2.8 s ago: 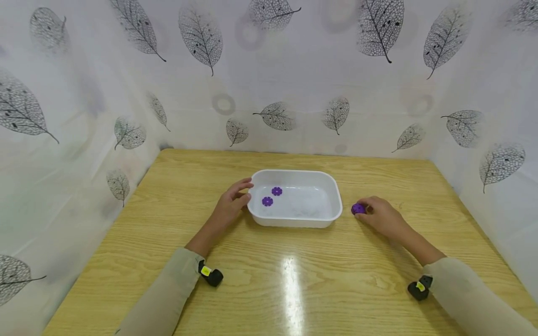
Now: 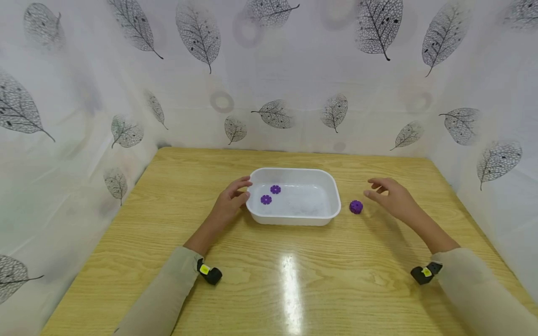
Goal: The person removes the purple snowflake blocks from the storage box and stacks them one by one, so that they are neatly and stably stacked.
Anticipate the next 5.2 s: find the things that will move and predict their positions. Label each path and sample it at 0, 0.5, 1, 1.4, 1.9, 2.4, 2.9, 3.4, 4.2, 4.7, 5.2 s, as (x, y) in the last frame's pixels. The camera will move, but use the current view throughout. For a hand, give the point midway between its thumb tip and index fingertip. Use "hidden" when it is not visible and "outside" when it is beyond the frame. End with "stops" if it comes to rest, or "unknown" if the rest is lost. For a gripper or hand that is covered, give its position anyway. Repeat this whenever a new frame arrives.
purple snowflake block: (266, 199) (266, 199) (266, 199) (266, 199) (266, 199) (265, 198) (265, 200) (266, 199) (266, 200) (269, 193) (282, 190)
right hand: (366, 186) (351, 172) (311, 172) (280, 182) (265, 196) (264, 199) (264, 201) (266, 201) (264, 202) (267, 195) (280, 193)

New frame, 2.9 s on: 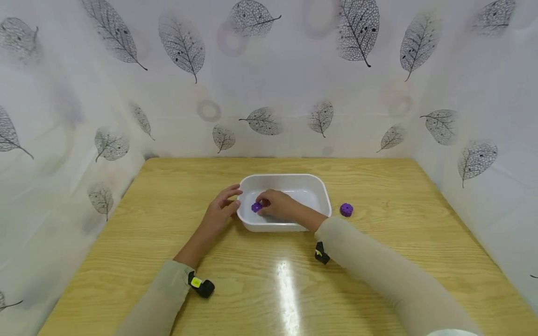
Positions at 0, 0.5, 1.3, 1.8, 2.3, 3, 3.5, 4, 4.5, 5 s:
purple snowflake block: (256, 207) (257, 207) (257, 208) (260, 201) (272, 197) (318, 189) (344, 195) (350, 202) (348, 205) (347, 207)
right hand: (256, 209) (257, 209) (255, 209) (258, 202) (271, 199) (316, 190) (342, 196) (350, 203) stops

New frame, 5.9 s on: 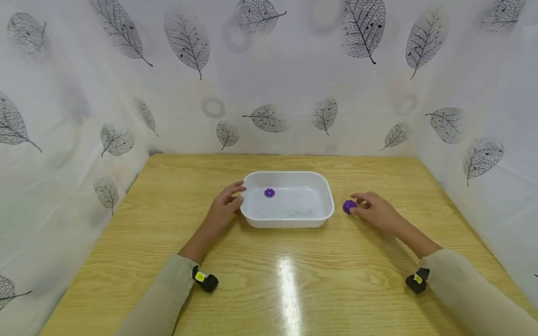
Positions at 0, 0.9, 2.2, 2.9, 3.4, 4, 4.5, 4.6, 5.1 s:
right hand: (352, 204) (342, 183) (264, 189) (269, 194) (268, 197) stops

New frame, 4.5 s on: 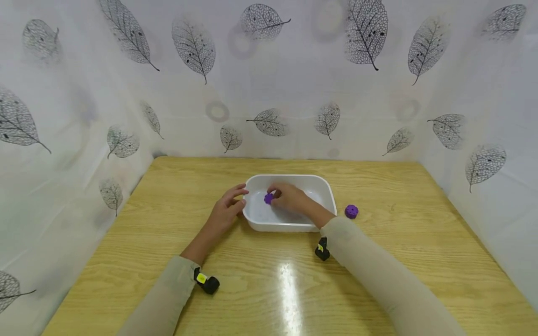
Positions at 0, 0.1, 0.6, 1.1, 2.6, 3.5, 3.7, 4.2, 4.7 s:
purple snowflake block: (269, 199) (269, 199) (269, 199) (269, 199) (326, 182) (355, 203) (354, 206) stops
right hand: (269, 199) (268, 199) (267, 200) (267, 201) (324, 183) (355, 203) (355, 206) stops

